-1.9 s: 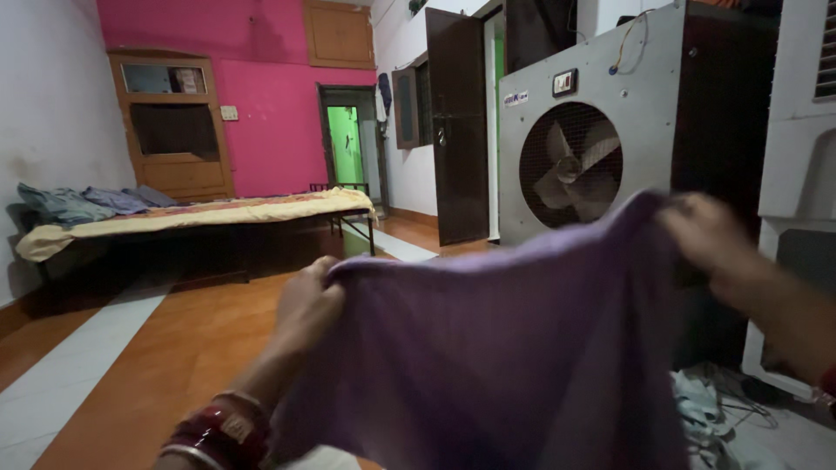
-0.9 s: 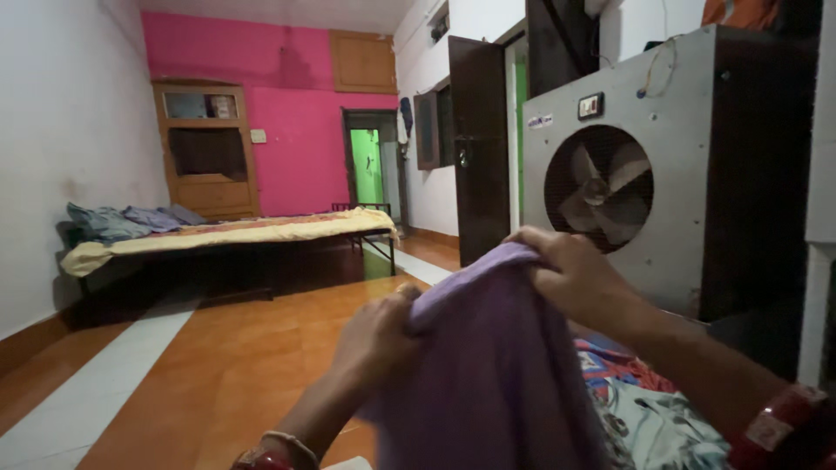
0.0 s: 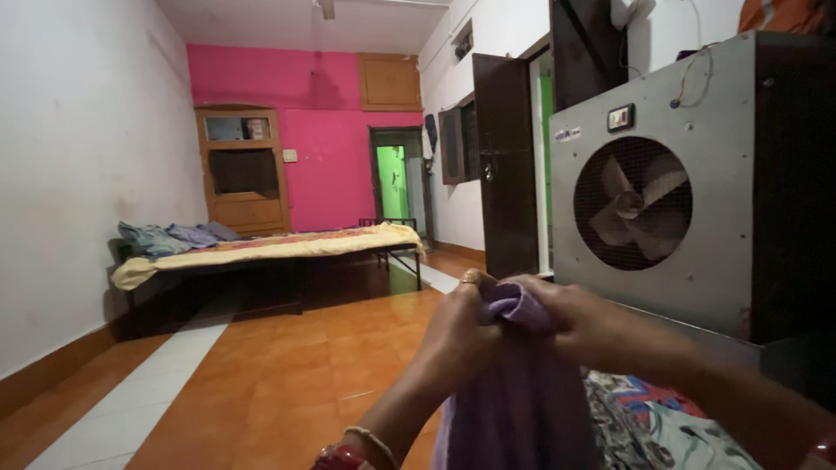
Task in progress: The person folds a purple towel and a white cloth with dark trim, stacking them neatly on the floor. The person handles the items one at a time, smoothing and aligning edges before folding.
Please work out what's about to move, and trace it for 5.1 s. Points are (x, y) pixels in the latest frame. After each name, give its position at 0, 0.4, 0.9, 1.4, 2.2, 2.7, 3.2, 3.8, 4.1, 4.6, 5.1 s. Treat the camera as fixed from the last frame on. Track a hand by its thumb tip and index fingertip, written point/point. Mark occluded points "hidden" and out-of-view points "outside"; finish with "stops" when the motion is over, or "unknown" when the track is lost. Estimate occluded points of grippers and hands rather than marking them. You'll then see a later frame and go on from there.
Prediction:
purple towel: (515, 392) (538, 357) (564, 413) (540, 421) (528, 408) (541, 401) (538, 369) (520, 431) (539, 416) (546, 368) (492, 435)
left hand: (500, 322)/(498, 296) (439, 358)/(437, 349) (410, 334)/(414, 321) (518, 315)/(509, 302) (471, 300)/(478, 288) (497, 320)/(505, 309) (365, 359)/(375, 339) (511, 329)/(507, 313) (461, 316)/(468, 303) (335, 341)/(344, 322) (487, 304)/(487, 299)
right hand: (527, 336)/(491, 290) (589, 226)/(582, 247) (642, 288)/(664, 265) (539, 327)/(511, 306) (563, 358)/(549, 320) (538, 291)/(520, 289) (690, 172)/(656, 165) (535, 375)/(524, 327) (543, 275)/(529, 278) (717, 162)/(681, 136) (517, 356)/(504, 319)

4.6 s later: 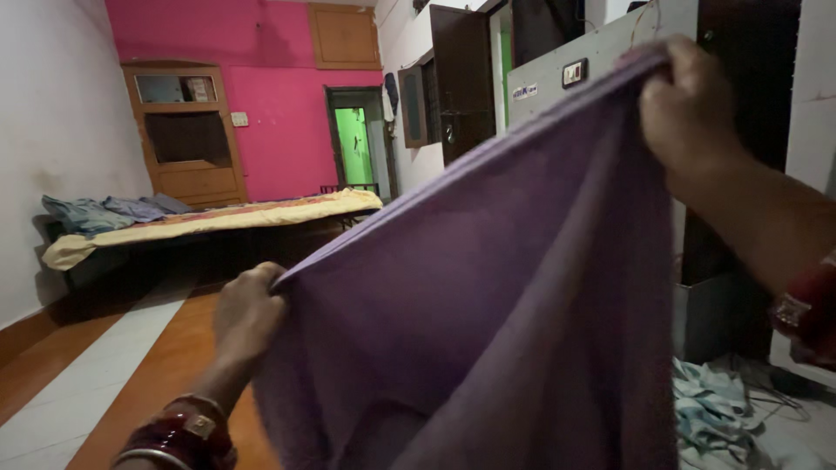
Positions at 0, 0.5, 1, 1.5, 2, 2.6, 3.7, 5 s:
purple towel: (490, 307) (437, 374) (477, 345) (451, 360) (490, 335) (484, 344) (511, 395) (485, 362)
left hand: (276, 296)/(286, 276) (430, 247)/(431, 242) (357, 307)/(358, 310) (405, 203)/(413, 198) (459, 311)/(460, 294) (314, 253)/(323, 242) (389, 282)/(394, 273) (337, 303)/(335, 293)
right hand: (655, 88)/(622, 61) (461, 297)/(451, 262) (531, 191)/(511, 181) (479, 286)/(479, 224) (475, 177)/(464, 183) (606, 180)/(611, 158) (513, 278)/(510, 241) (679, 161)/(669, 157)

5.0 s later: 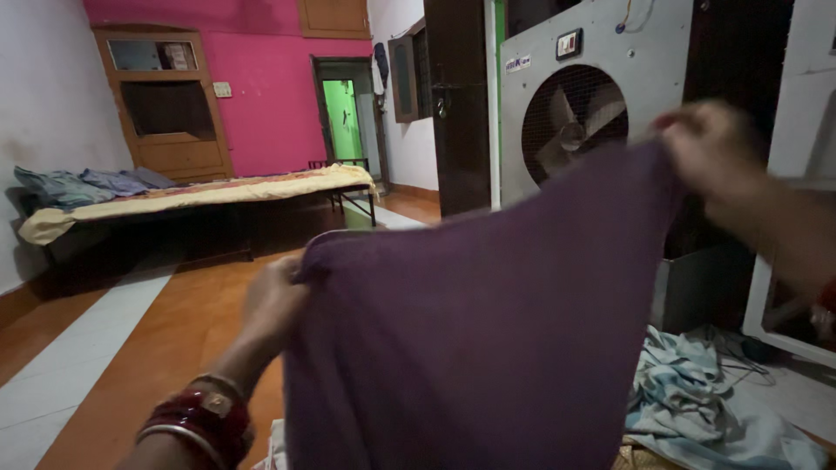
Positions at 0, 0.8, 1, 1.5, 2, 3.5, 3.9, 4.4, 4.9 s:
purple towel: (470, 333) (475, 332) (490, 312) (455, 377) (463, 348) (470, 361) (425, 366) (472, 380) (476, 382)
left hand: (319, 275)/(316, 264) (369, 266)/(373, 255) (307, 294)/(318, 275) (339, 259)/(348, 239) (410, 257)/(402, 257) (338, 244)/(345, 230) (253, 261)/(269, 250) (461, 316)/(480, 302) (469, 309)/(473, 295)
right hand: (673, 128)/(662, 125) (518, 171)/(498, 175) (603, 131)/(577, 99) (535, 230)/(538, 220) (499, 239)/(485, 239) (564, 301)/(546, 285) (578, 291)/(571, 290) (460, 282)/(459, 264) (479, 277)/(469, 259)

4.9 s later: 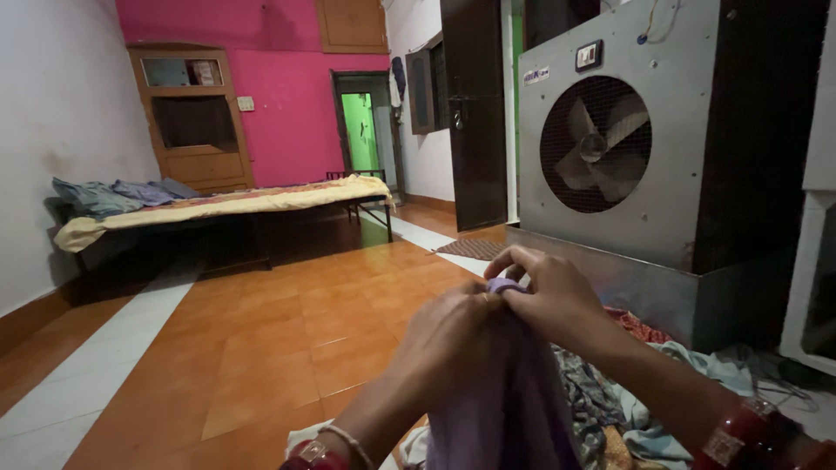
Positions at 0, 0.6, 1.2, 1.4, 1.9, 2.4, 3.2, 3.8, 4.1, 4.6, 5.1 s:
purple towel: (503, 398) (499, 369) (494, 371) (480, 375) (497, 373) (525, 398) (506, 368) (511, 408) (498, 420) (494, 424) (497, 413)
left hand: (495, 325)/(500, 311) (402, 266)/(414, 254) (345, 263)/(349, 251) (322, 269)/(326, 256) (312, 269)/(318, 256) (403, 312)/(410, 299) (400, 258)/(406, 246) (432, 286)/(437, 281) (431, 320)/(433, 318) (498, 327)/(511, 331) (520, 333)/(508, 311)
right hand: (505, 292)/(494, 274) (573, 307)/(559, 287) (554, 336)/(559, 318) (598, 330)/(591, 314) (672, 341)/(668, 326) (560, 303)/(561, 304) (611, 331)/(601, 303) (561, 327)/(560, 341) (561, 329)/(547, 344) (522, 328)/(512, 345) (517, 286)/(504, 302)

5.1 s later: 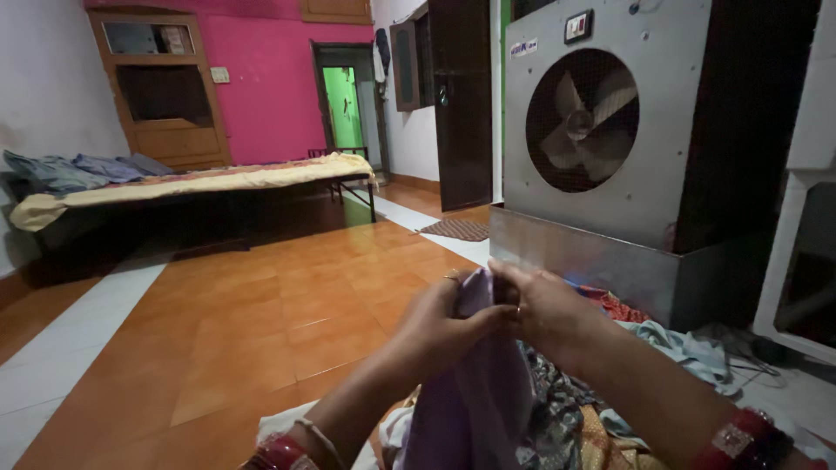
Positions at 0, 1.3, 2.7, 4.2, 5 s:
purple towel: (473, 394) (475, 393) (395, 283) (402, 277) (499, 326)
left hand: (498, 313)/(487, 290) (475, 323)/(480, 304) (347, 51)/(358, 31) (98, 91)/(101, 69) (261, 194)/(268, 214)
right hand: (496, 265)/(482, 282) (478, 279)/(461, 296) (462, 355)/(456, 344) (692, 212)/(699, 209) (725, 161)/(721, 178)

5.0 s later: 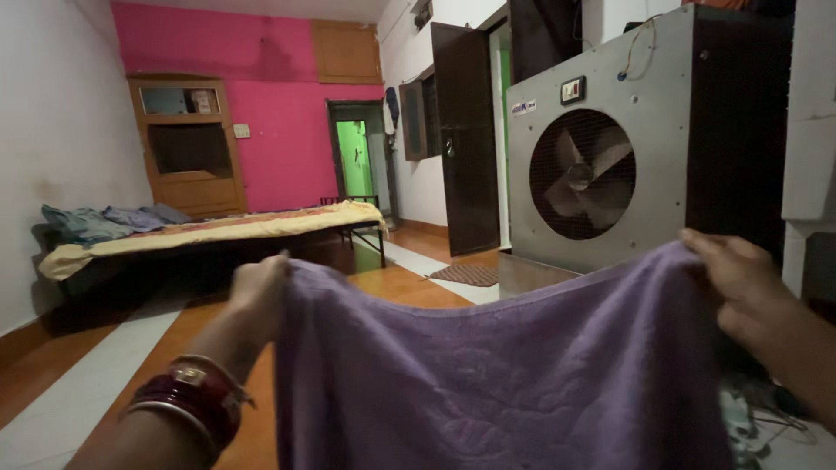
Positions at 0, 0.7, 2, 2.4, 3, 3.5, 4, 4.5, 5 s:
purple towel: (496, 379) (467, 371) (448, 374) (433, 344) (472, 321) (493, 290) (471, 323) (485, 333) (486, 335)
left hand: (285, 259)/(290, 276) (432, 259)/(450, 270) (410, 274)/(420, 262) (327, 220)/(335, 211) (330, 196)/(335, 175) (302, 183)/(320, 178) (417, 197)/(417, 173) (463, 209)/(451, 190) (452, 219)/(448, 193)
right hand: (683, 229)/(685, 242) (474, 268)/(467, 275) (483, 395)/(484, 376) (555, 313)/(548, 297) (588, 185)/(602, 170) (637, 130)/(614, 129) (507, 189)/(508, 188) (495, 147)/(458, 167) (475, 240)/(484, 212)

